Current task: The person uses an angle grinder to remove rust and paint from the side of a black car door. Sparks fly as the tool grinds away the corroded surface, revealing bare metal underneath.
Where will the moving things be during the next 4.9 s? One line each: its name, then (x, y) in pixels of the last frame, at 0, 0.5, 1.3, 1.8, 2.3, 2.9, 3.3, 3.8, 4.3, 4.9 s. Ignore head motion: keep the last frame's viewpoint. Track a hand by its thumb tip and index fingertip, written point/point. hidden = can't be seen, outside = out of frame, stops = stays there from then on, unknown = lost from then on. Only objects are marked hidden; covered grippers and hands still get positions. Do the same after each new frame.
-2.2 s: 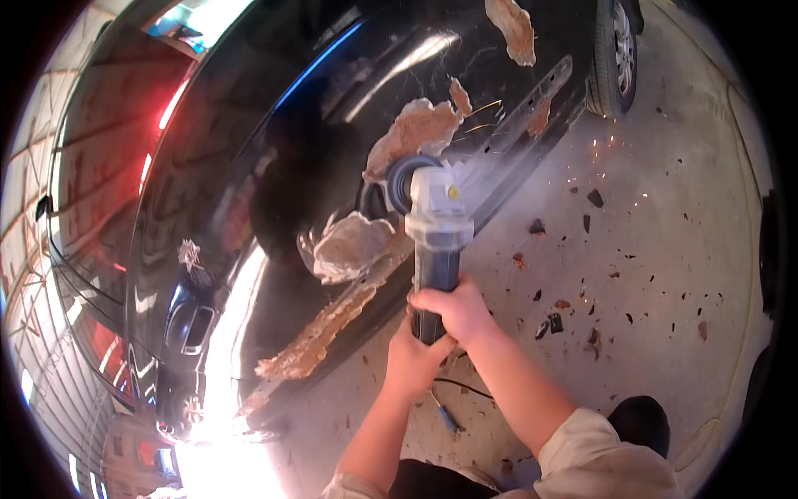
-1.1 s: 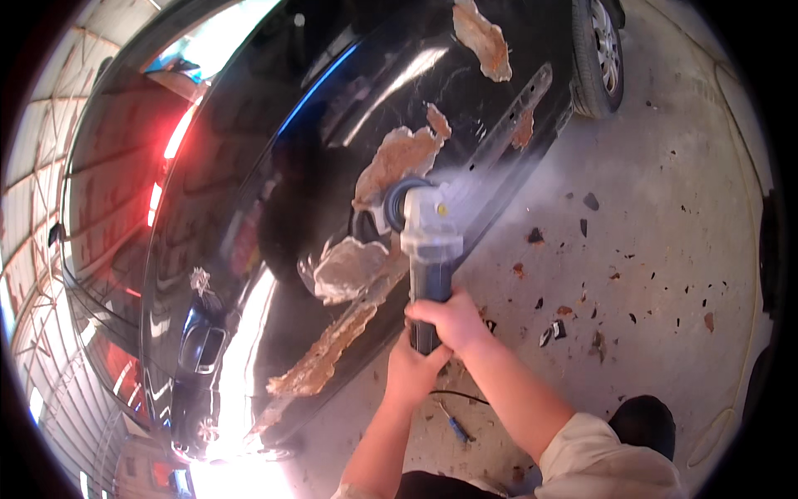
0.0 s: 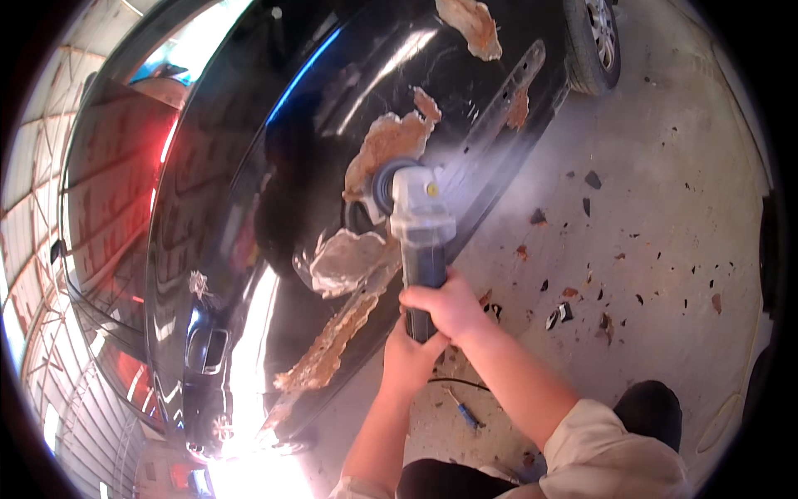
grey and black angle grinder: (423, 240) (430, 250) (444, 247) (446, 253) (451, 246) (441, 242) (429, 237) (430, 242) (432, 249) (418, 252)
right hand: (405, 295)/(409, 290) (409, 300)/(412, 294) (419, 292)/(419, 291) (421, 298)/(424, 296) (426, 289)/(428, 290) (416, 292)/(420, 287) (410, 289)/(414, 286) (414, 293)/(420, 289) (415, 296)/(420, 294) (406, 301)/(411, 297)

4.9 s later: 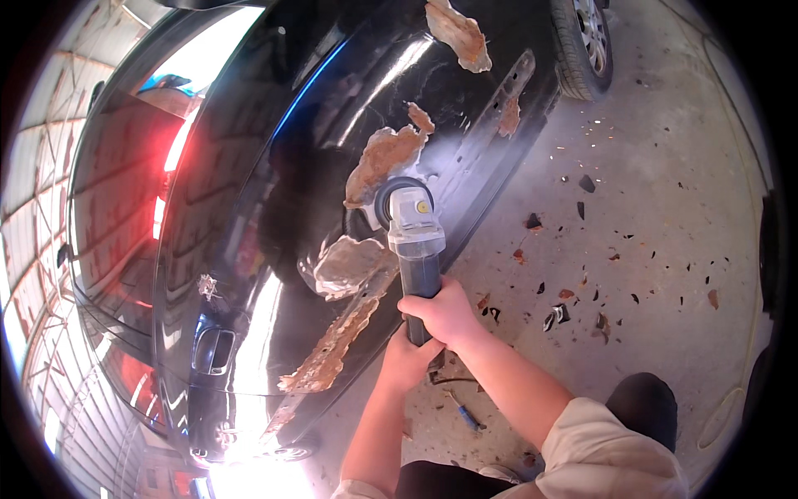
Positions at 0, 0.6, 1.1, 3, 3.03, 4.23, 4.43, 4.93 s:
grey and black angle grinder: (416, 251) (427, 250) (490, 232) (474, 249) (472, 233) (449, 252) (463, 248) (456, 233)
left hand: (444, 332)/(436, 323) (459, 328)/(448, 317) (530, 331)/(516, 303) (528, 315)/(516, 296) (529, 312)/(516, 295) (513, 313)/(500, 295) (523, 316)/(509, 298) (514, 310)/(501, 293)
right hand: (405, 296)/(410, 293) (417, 297)/(423, 294) (477, 297)/(479, 290) (480, 300)/(483, 287) (478, 298)/(481, 285) (454, 304)/(465, 287) (463, 306)/(473, 293) (459, 298)/(464, 284)

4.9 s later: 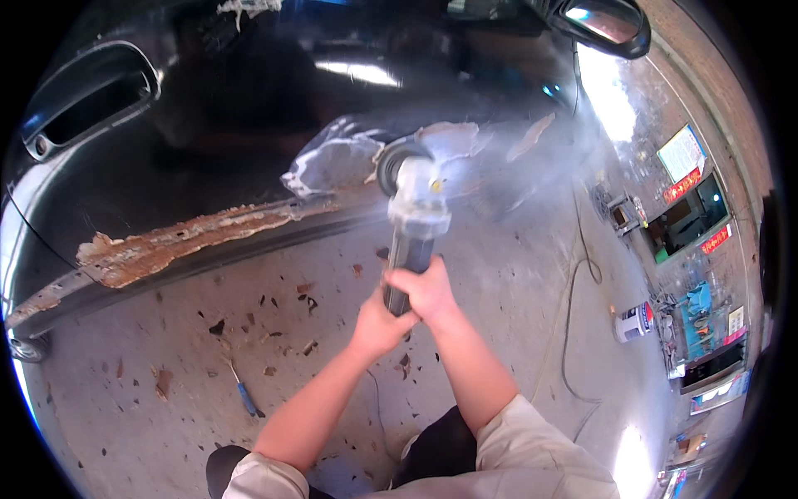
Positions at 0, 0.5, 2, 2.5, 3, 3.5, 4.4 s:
grey and black angle grinder: (416, 226) (406, 234) (398, 234) (401, 239) (406, 237) (408, 232) (400, 237)

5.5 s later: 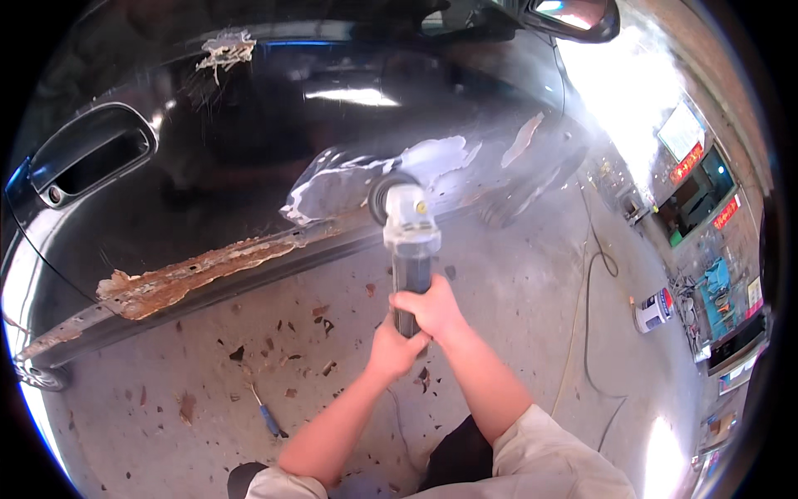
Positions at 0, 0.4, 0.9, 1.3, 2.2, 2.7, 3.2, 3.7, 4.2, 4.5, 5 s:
grey and black angle grinder: (411, 248) (411, 247) (415, 244) (414, 241) (415, 246) (413, 247) (393, 263) (405, 255) (413, 251) (414, 252) (391, 257)

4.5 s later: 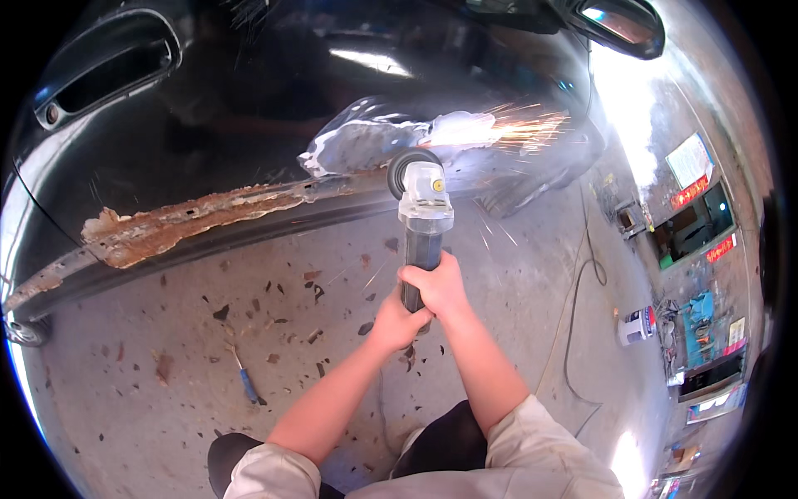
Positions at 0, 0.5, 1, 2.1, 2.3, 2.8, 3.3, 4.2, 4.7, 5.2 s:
grey and black angle grinder: (424, 226) (399, 228) (408, 235) (412, 231) (422, 221) (430, 220) (420, 226) (425, 224) (414, 228) (409, 229)

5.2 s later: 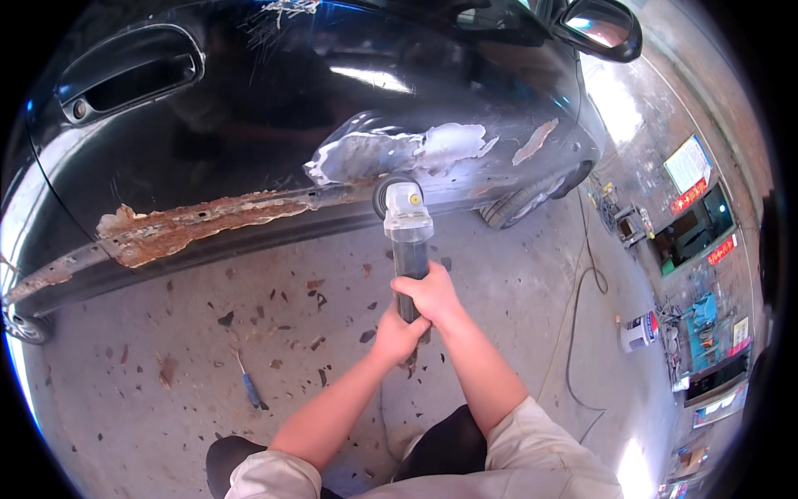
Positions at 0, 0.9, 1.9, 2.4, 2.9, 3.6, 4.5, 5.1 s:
grey and black angle grinder: (409, 237) (422, 246) (387, 260) (352, 246) (363, 249) (350, 255) (375, 255) (379, 255)
left hand: (430, 313)/(419, 306) (441, 329)/(423, 314) (372, 346)/(343, 325) (332, 328)/(311, 298) (343, 326)/(313, 288) (341, 338)/(321, 309) (381, 328)/(366, 304) (384, 330)/(366, 305)
right hand: (398, 281)/(397, 273) (405, 294)/(408, 286) (353, 305)/(351, 298) (312, 287)/(321, 275) (327, 282)/(327, 276) (322, 295)/(330, 280) (354, 299)/(359, 284) (355, 299)/(361, 283)

